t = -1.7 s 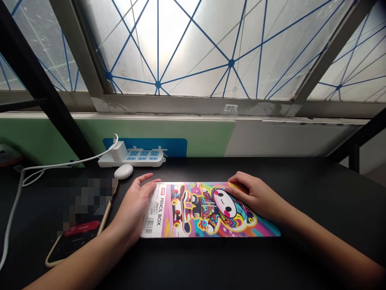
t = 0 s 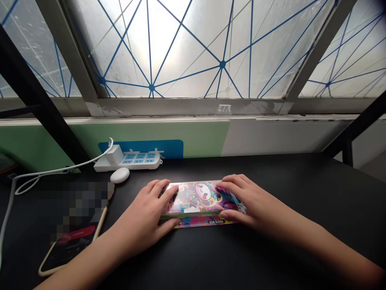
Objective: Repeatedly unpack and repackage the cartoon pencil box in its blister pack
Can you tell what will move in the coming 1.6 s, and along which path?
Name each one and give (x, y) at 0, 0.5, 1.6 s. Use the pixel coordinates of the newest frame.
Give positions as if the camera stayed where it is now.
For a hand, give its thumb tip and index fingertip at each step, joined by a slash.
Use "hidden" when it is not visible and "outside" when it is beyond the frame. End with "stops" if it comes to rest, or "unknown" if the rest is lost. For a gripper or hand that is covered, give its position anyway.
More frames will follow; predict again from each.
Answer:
colorful cartoon backing card: (199, 221) (199, 222) (192, 200)
left hand: (173, 216)/(178, 189) (176, 215)/(177, 184) (180, 220)/(178, 210)
right hand: (221, 213)/(214, 189) (220, 215)/(213, 182) (219, 211)/(207, 200)

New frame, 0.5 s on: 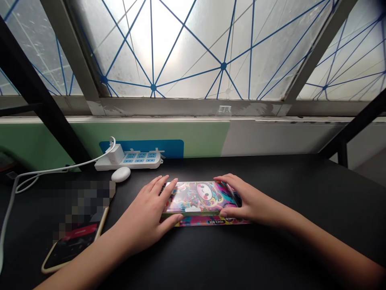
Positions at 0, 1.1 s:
colorful cartoon backing card: (201, 220) (194, 199)
left hand: (178, 213)/(178, 183) (182, 218)/(180, 209)
right hand: (221, 214)/(214, 182) (220, 209)/(209, 198)

